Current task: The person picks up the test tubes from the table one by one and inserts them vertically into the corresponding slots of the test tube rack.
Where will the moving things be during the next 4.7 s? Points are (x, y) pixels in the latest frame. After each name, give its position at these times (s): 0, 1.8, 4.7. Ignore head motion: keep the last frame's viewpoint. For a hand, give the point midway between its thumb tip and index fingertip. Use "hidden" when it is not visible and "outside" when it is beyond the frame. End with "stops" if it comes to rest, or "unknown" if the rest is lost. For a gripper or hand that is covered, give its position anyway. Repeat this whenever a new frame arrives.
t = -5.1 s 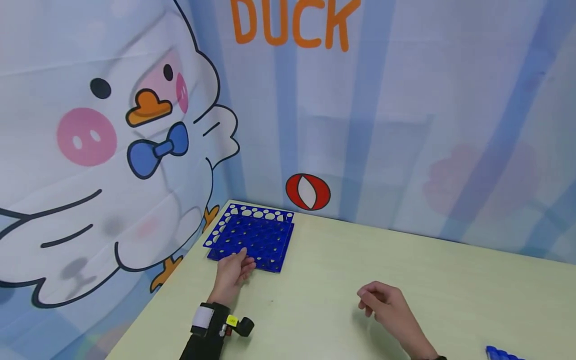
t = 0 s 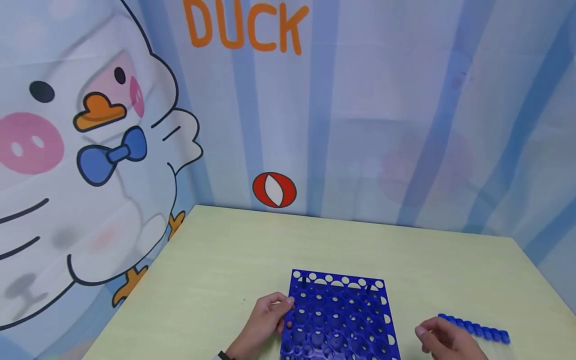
clear test tube with blue cap: (445, 340) (445, 340) (440, 324)
right hand: (403, 315) (431, 313) (424, 299)

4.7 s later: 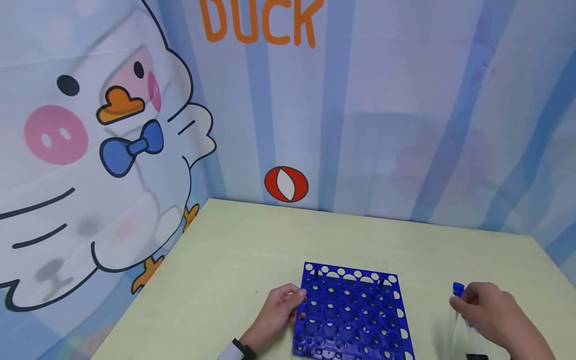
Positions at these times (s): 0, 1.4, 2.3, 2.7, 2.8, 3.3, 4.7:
clear test tube with blue cap: (455, 320) (449, 305) (429, 297) (377, 275) (365, 271) (334, 258) (311, 254)
right hand: (439, 295) (438, 287) (422, 272) (376, 251) (366, 247) (335, 237) (307, 236)

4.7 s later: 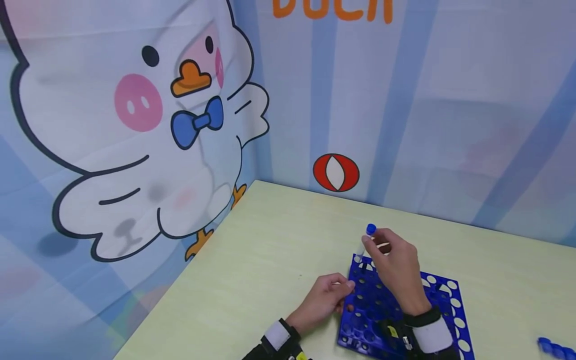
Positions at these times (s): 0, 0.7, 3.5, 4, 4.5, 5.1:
clear test tube with blue cap: (545, 354) (545, 354) hidden (543, 347) (521, 320) (490, 281)

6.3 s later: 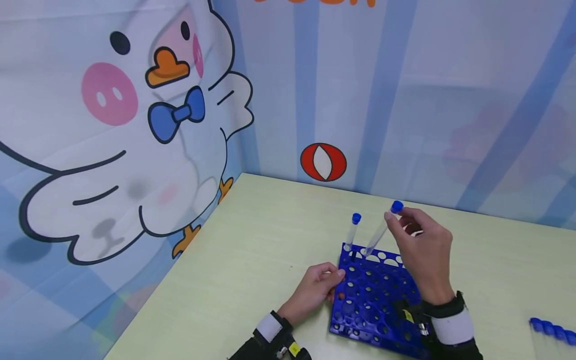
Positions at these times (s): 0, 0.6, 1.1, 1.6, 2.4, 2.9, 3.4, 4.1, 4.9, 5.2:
clear test tube with blue cap: (380, 233) (370, 236) (367, 238) stops
right hand: (384, 211) (369, 216) (363, 222) (362, 224) (364, 227) (370, 226) (388, 221) (412, 227) (471, 273) (500, 309)

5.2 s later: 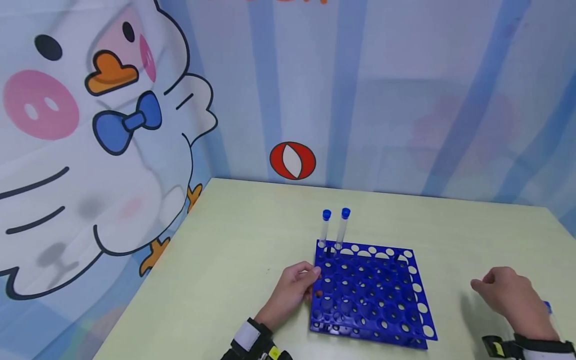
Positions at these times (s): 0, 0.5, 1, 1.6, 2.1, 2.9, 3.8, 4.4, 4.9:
clear test tube with blue cap: (496, 314) (496, 314) (501, 321) (497, 318) (496, 298) (484, 277) (449, 258) (419, 243) (393, 234)
right hand: (463, 281) (491, 299) (488, 301) (481, 301) (481, 279) (477, 255) (445, 234) (413, 219) (390, 212)

